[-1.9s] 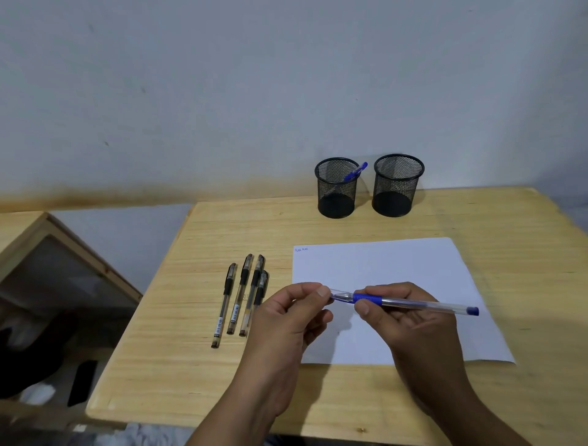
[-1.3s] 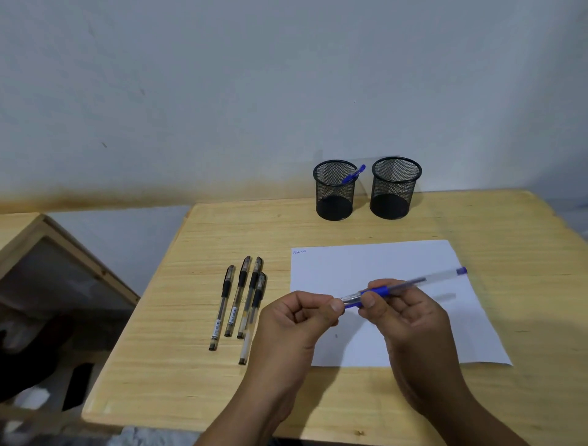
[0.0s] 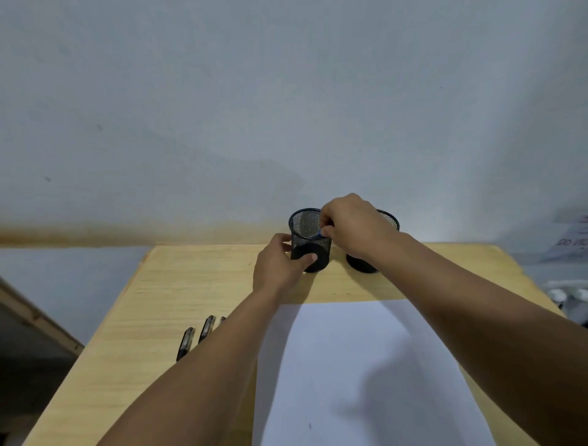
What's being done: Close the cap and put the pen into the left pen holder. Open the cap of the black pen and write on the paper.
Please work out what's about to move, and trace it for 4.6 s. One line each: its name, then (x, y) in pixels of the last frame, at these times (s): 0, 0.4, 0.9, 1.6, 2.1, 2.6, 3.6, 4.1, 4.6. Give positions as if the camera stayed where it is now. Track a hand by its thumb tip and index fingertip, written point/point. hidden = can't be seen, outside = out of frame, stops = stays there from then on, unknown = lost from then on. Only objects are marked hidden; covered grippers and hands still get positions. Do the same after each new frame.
black gel pen: (211, 432) (211, 432) (211, 432) outside outside outside outside outside outside
clear pen cap with black clip: (223, 357) (223, 357) (223, 357) (220, 351) (219, 346) (264, 351) (274, 345) (244, 329) (235, 325)
left hand: (314, 254)/(292, 237) (312, 256)/(290, 238) (233, 302)/(241, 303) (231, 342)/(227, 338) (226, 331)/(217, 335) (259, 344)/(258, 337) (273, 345)/(278, 338) (238, 328)/(241, 324) (259, 359)/(255, 357)
right hand: (324, 228)/(325, 227) (318, 230)/(320, 221) (250, 353)/(255, 350) (195, 420)/(209, 401) (244, 403)/(236, 383) (281, 373)/(282, 357) (292, 361)/(290, 354) (318, 359)/(313, 335) (323, 354)/(316, 345)

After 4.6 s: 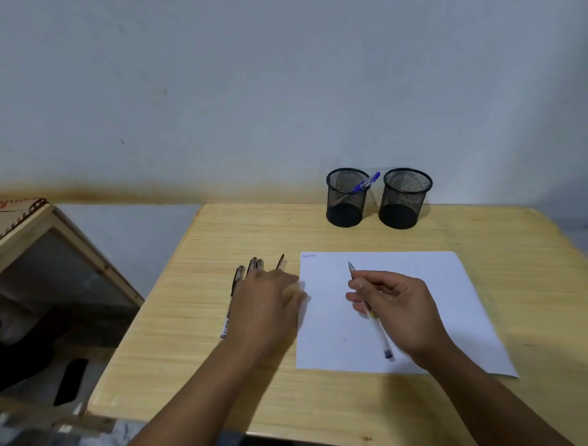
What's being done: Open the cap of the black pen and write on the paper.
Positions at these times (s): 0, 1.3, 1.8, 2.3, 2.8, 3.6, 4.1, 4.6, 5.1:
black gel pen: (370, 311) (359, 238) (354, 237) (348, 239) (350, 239) (351, 238) (352, 238) (353, 238) (370, 233)
left hand: (302, 288)/(297, 289) (328, 342)/(320, 323) (326, 342)/(319, 321) (328, 342)/(321, 321) (328, 342)/(321, 321) (327, 342)/(320, 321) stops
right hand: (358, 282)/(352, 275) (333, 246)/(339, 242) (330, 244)/(336, 246) (325, 244)/(332, 247) (326, 245)/(333, 248) (328, 244)/(334, 247) (330, 245)/(336, 247) (330, 246)/(336, 248) (345, 237)/(346, 239)

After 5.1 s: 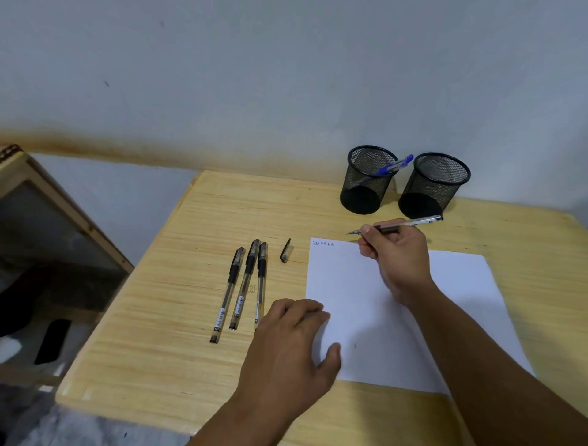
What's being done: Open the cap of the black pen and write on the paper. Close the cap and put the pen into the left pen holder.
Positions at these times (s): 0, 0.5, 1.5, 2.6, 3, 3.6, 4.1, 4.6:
black gel pen: (397, 226) (443, 282) (491, 304) (474, 347) (458, 268) (406, 162) (394, 160) (385, 176)
clear pen cap with black clip: (287, 251) (287, 251) (395, 298) (410, 343) (429, 300) hidden hidden hidden
left hand: (338, 346)/(329, 315) (326, 303)/(326, 285) (395, 311)/(407, 293) (428, 351)/(425, 349) (416, 319)/(410, 302) (374, 187)/(341, 159) (376, 184)/(356, 167) (292, 226)/(296, 216)
right hand: (365, 227)/(366, 229) (404, 282)/(408, 286) (449, 307)/(459, 309) (435, 354)/(430, 345) (442, 295)/(456, 289) (428, 154)/(420, 157) (388, 157)/(389, 141) (305, 266)/(306, 263)

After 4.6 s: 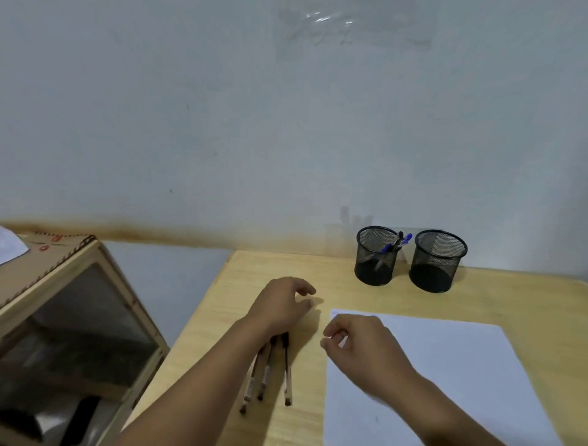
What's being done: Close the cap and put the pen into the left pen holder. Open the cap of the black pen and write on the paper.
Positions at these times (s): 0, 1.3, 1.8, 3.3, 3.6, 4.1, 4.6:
black gel pen: (287, 365) (388, 389) (419, 420) (404, 380) (424, 339) (392, 303) (391, 303)
clear pen cap with black clip: hidden (350, 359) (378, 396) (299, 320) stops
left hand: (310, 299)/(314, 290) (351, 363)/(353, 350) (381, 397)/(382, 383) (331, 375)/(330, 346) (350, 411)/(343, 377) stops
right hand: (322, 337)/(323, 334) (390, 405)/(391, 395) (390, 405)/(385, 405) (388, 381)/(382, 350) (396, 334)/(392, 328) (365, 304)/(368, 304) (363, 303)/(367, 307)

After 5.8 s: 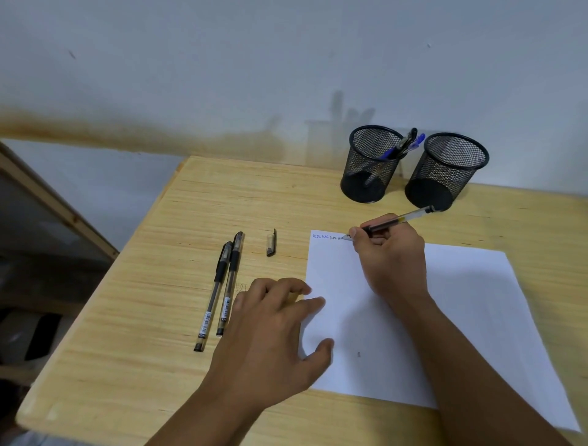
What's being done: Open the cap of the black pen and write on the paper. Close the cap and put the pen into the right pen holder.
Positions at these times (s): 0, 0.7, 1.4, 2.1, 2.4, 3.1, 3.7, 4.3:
black gel pen: (390, 223) (393, 221) (404, 223) (447, 272) (476, 308) (497, 303) (487, 348) (511, 245)
clear pen cap with black clip: (271, 243) (271, 243) (271, 243) (272, 243) (275, 240) (386, 299) (401, 345) (506, 319)
left hand: (330, 344)/(322, 304) (332, 344)/(322, 303) (331, 343)/(321, 301) (290, 256)/(282, 241) (274, 240)/(267, 245) (374, 307)/(384, 291) (399, 355)/(407, 334) (433, 308)/(423, 275)
right hand: (355, 225)/(360, 229) (356, 225)/(362, 229) (367, 223)/(368, 228) (403, 274)/(406, 277) (430, 312)/(434, 315) (442, 312)/(454, 305) (424, 357)/(438, 355) (512, 284)/(528, 280)

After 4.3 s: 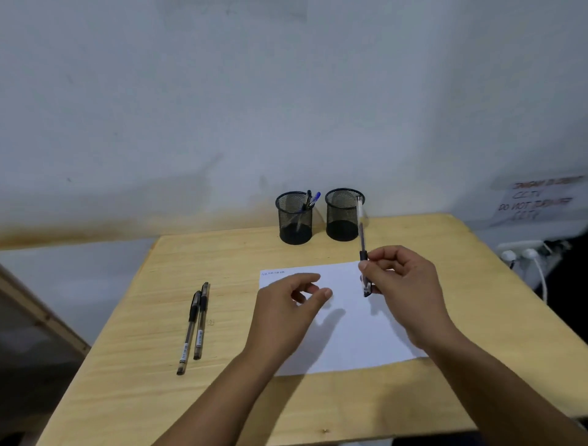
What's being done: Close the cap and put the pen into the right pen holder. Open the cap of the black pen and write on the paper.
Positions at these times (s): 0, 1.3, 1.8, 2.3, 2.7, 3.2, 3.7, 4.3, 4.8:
black gel pen: (363, 245) (355, 204) (350, 207) stops
clear pen cap with black clip: (367, 287) (367, 196) stops
black gel pen with barcode label: (201, 321) (201, 321) (202, 320) (202, 320) (221, 309) (285, 300) (314, 304) (332, 319) (331, 313)
clear pen cap with black clip: (205, 291) (205, 291) (205, 290) (206, 290) (209, 281) (262, 281) (290, 287) (243, 295) (234, 301)
left hand: (327, 290)/(321, 274) (347, 227)/(331, 219) (247, 272)/(245, 267) (206, 286)/(200, 290) (214, 277)/(206, 285) (266, 276)/(263, 271) (294, 290)/(292, 282) (247, 291)/(247, 274) (268, 324)/(272, 313)
right hand: (361, 264)/(367, 260) (363, 198)/(365, 190) (279, 283)/(274, 279) (187, 329)/(204, 327) (222, 322)/(224, 320) (281, 301)/(279, 296) (298, 293)/(303, 299) (320, 299)/(314, 286) (320, 295)/(317, 289)

